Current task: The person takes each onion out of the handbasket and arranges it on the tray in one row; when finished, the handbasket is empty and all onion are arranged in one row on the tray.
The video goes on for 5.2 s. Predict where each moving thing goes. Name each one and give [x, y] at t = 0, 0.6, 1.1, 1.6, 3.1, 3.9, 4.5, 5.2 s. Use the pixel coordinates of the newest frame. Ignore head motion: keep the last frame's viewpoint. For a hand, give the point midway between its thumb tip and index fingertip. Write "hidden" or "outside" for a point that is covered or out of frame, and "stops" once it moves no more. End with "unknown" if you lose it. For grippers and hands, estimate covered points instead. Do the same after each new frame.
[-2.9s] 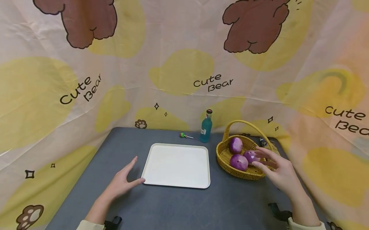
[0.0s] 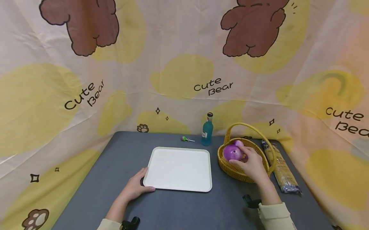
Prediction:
purple onion: [232, 153] [217, 153] [206, 152] [197, 153] [172, 155] [167, 160] [164, 162] [164, 162]
right hand: [233, 152] [217, 152] [205, 151] [196, 152] [170, 154] [166, 160] [163, 160] [165, 155]

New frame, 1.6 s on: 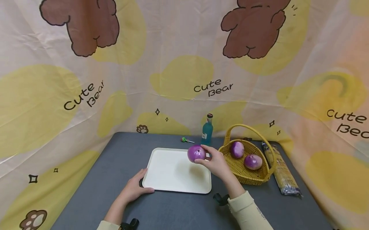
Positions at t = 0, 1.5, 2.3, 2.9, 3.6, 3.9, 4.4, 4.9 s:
purple onion: [197, 154] [172, 156] [167, 162] [164, 163] stops
right hand: [196, 153] [170, 155] [165, 161] [162, 161] [165, 156] [167, 153] [178, 150] [189, 149]

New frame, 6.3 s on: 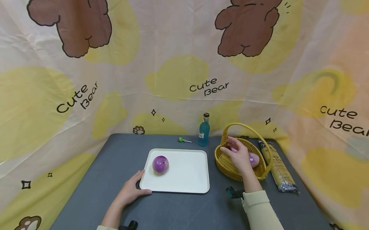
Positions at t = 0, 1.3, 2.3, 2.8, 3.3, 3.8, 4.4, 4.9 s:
purple and white onion: [234, 149] [234, 147] [232, 146] [230, 148] [224, 149] [216, 151] [207, 153] [198, 155]
right hand: [223, 142] [231, 144] [229, 143] [228, 145] [222, 147] [214, 149] [203, 152] [195, 153]

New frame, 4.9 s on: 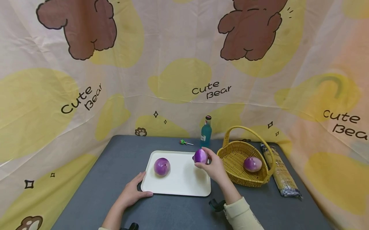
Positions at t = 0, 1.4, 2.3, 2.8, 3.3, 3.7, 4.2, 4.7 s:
purple and white onion: [200, 157] [183, 165] [179, 167] stops
right hand: [196, 155] [177, 164] [174, 167] [177, 166] [178, 162] [185, 156] [195, 154] [205, 153]

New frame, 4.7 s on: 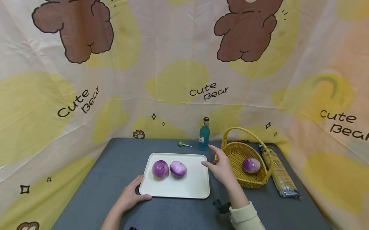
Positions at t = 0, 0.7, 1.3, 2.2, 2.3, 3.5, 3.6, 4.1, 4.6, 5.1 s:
purple onion: [251, 165] [251, 165] [251, 165] [250, 164] [249, 164] [242, 159] [239, 157] [230, 155] [222, 156] [214, 158]
right hand: [203, 154] [224, 152] [236, 152] [244, 159] [244, 161] [239, 156] [238, 155] [228, 154] [220, 156] [212, 157]

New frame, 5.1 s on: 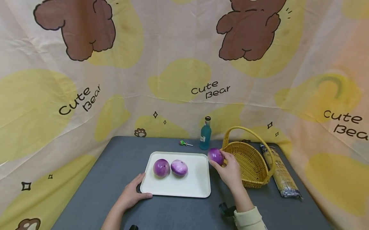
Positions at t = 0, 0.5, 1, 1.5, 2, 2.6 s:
purple onion: [216, 157] [208, 160] [201, 163] [199, 167] stops
right hand: [213, 156] [206, 158] [199, 161] [196, 165] stops

